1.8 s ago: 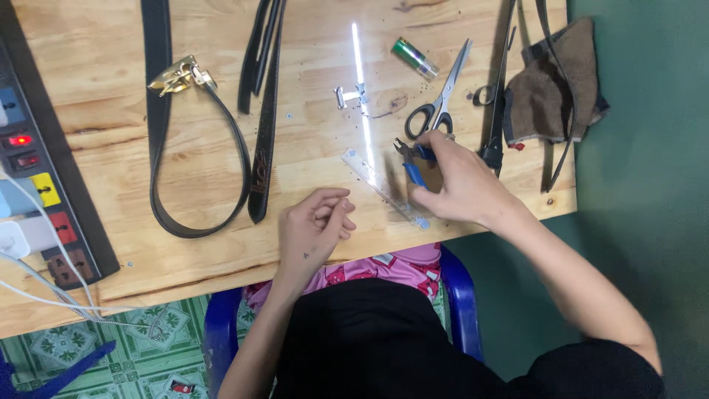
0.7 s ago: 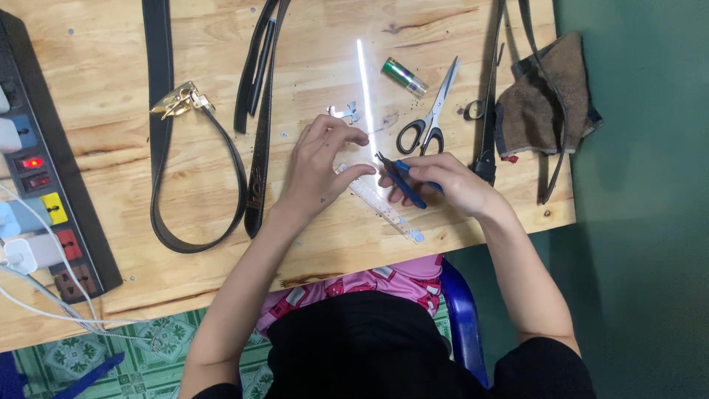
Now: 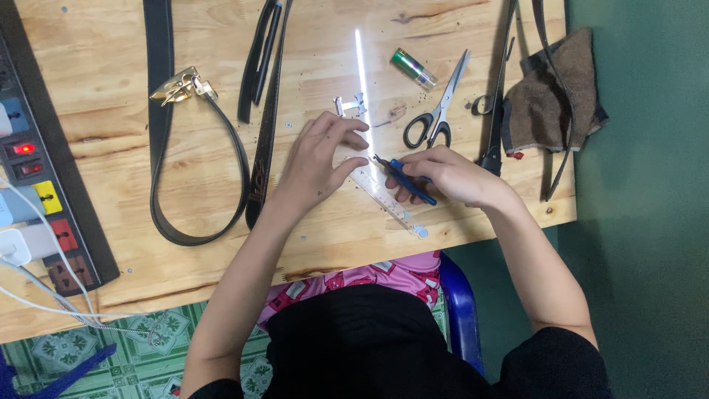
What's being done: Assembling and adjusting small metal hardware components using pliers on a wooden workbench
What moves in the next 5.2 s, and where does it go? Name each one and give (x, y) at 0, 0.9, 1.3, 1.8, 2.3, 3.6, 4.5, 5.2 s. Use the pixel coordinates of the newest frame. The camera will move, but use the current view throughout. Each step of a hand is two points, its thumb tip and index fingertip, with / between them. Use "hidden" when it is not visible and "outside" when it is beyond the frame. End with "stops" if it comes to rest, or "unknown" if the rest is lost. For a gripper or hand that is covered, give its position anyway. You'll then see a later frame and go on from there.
blue-handled cutting pliers: (397, 173) (404, 175) (406, 176) (403, 182) (404, 178) (412, 159) (406, 155) (383, 161)
left hand: (367, 161)/(366, 131) (360, 157)/(370, 119) (380, 167)/(379, 133) (380, 169)/(379, 133) (363, 159)/(367, 126) (331, 135)/(344, 139) (340, 134)/(348, 129) (336, 138)/(344, 127)
right hand: (404, 171)/(385, 177) (409, 170)/(390, 179) (428, 166)/(391, 178) (433, 175)/(391, 192) (433, 171)/(392, 184) (426, 168)/(406, 147) (398, 167)/(411, 134) (380, 170)/(390, 143)

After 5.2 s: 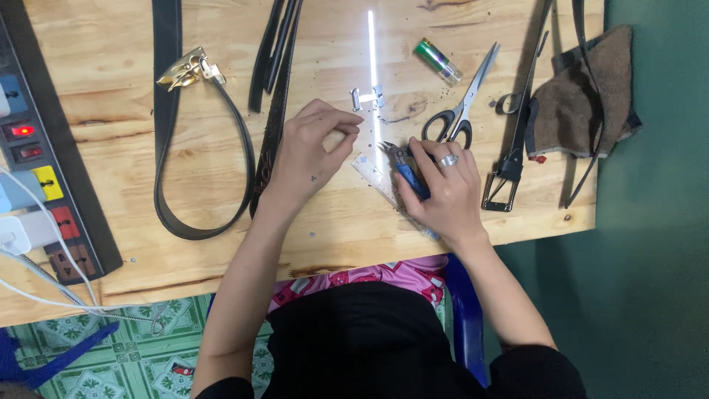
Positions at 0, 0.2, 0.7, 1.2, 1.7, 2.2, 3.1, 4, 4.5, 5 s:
blue-handled cutting pliers: (401, 161) (403, 160) (405, 161) (398, 158) (393, 165) (435, 151) (438, 154) (444, 152) stops
left hand: (352, 133)/(361, 123) (350, 133)/(362, 118) (355, 137)/(363, 119) (343, 128)/(356, 114) (338, 123)/(349, 103) (365, 155)/(365, 147) (367, 153)/(372, 141) (369, 148)/(368, 139) (366, 158)/(369, 141) (364, 154)/(369, 143)
right hand: (397, 170)/(409, 142) (398, 169)/(411, 143) (396, 171)/(415, 172) (396, 169)/(412, 169) (392, 183)/(408, 176) (423, 179)/(440, 175) (423, 177)/(439, 177) (427, 174)/(443, 175) stops

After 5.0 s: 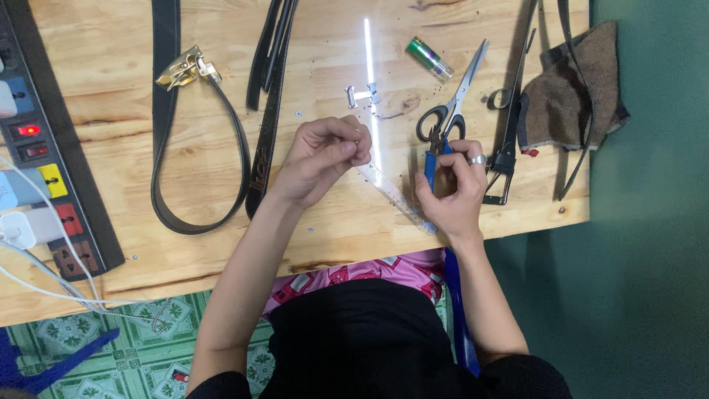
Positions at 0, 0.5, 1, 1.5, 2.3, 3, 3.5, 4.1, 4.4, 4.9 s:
blue-handled cutting pliers: (436, 147) (447, 138) (405, 104) (387, 125) (371, 155) (368, 166) (370, 170) (373, 172) stops
tiny metal screw: (359, 144) (361, 126) (356, 121) (360, 142) (359, 140) (355, 147) (359, 159) stops
left hand: (358, 145)/(362, 135) (356, 131)/(358, 120) (358, 124)/(354, 114) (367, 140)/(353, 129) (355, 135)/(341, 127) (360, 152)/(354, 128) (365, 169)/(366, 128) (367, 174)/(368, 123) (364, 166)/(362, 118) (366, 169)/(361, 117)
right hand: (419, 169)/(439, 170) (415, 144)/(435, 160) (376, 123)/(413, 144) (381, 129)/(382, 151) (384, 164)/(373, 175) (385, 175)/(374, 195) (391, 181)/(377, 200) (386, 182)/(381, 199) (389, 180)/(386, 191) (369, 196)/(389, 192)

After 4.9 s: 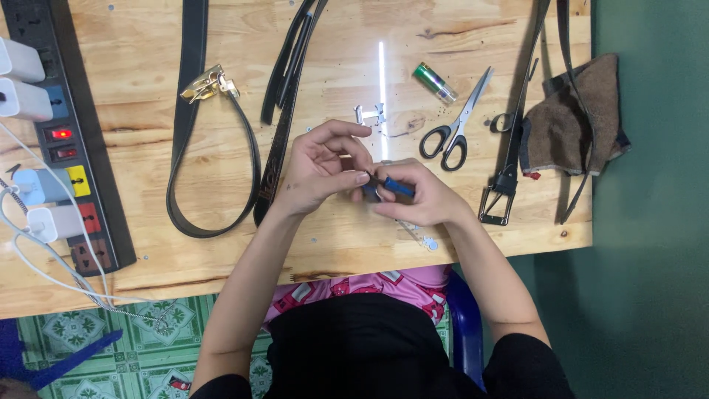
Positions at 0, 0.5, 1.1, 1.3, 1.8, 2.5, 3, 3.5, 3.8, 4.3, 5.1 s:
blue-handled cutting pliers: (382, 186) (386, 187) (385, 189) (385, 190) (385, 187) (385, 187) (383, 185) (431, 126) (408, 155) (397, 172) (399, 176)
tiny metal screw: (369, 174) (371, 178) (371, 181) (371, 182) (370, 178) (371, 176) (368, 171) (377, 166) (383, 162) (394, 156) (395, 164)
left hand: (371, 183)/(369, 134) (372, 183)/(372, 132) (374, 189)/(374, 134) (372, 188)/(375, 135) (373, 187)/(375, 131) (371, 187)/(372, 127) (369, 184)/(366, 115) (350, 132)/(356, 115) (384, 150)/(386, 120) (389, 162)/(394, 145) (389, 169)/(379, 145)
right hand: (373, 208)/(392, 206) (356, 192)/(388, 199) (360, 194)/(391, 201) (361, 195)/(388, 193) (360, 191)/(372, 203) (361, 188)/(371, 200) (363, 193)/(373, 207) (434, 134)/(426, 130) (410, 162)/(386, 170) (411, 181)/(392, 179) (400, 198)/(373, 181)

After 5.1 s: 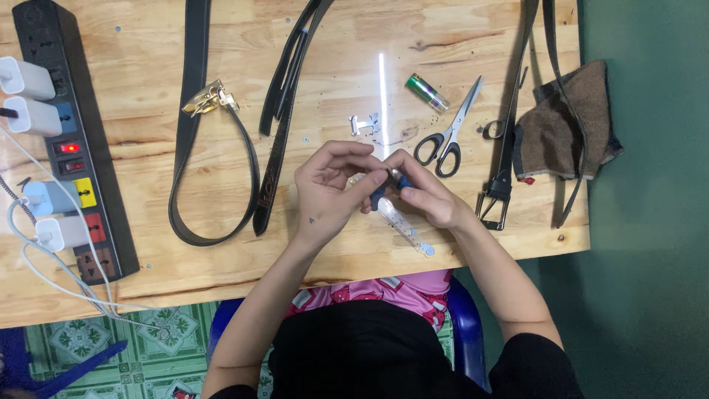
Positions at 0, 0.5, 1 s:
right hand: (392, 202)/(367, 186) (391, 203)/(361, 188) (384, 198)/(362, 201)

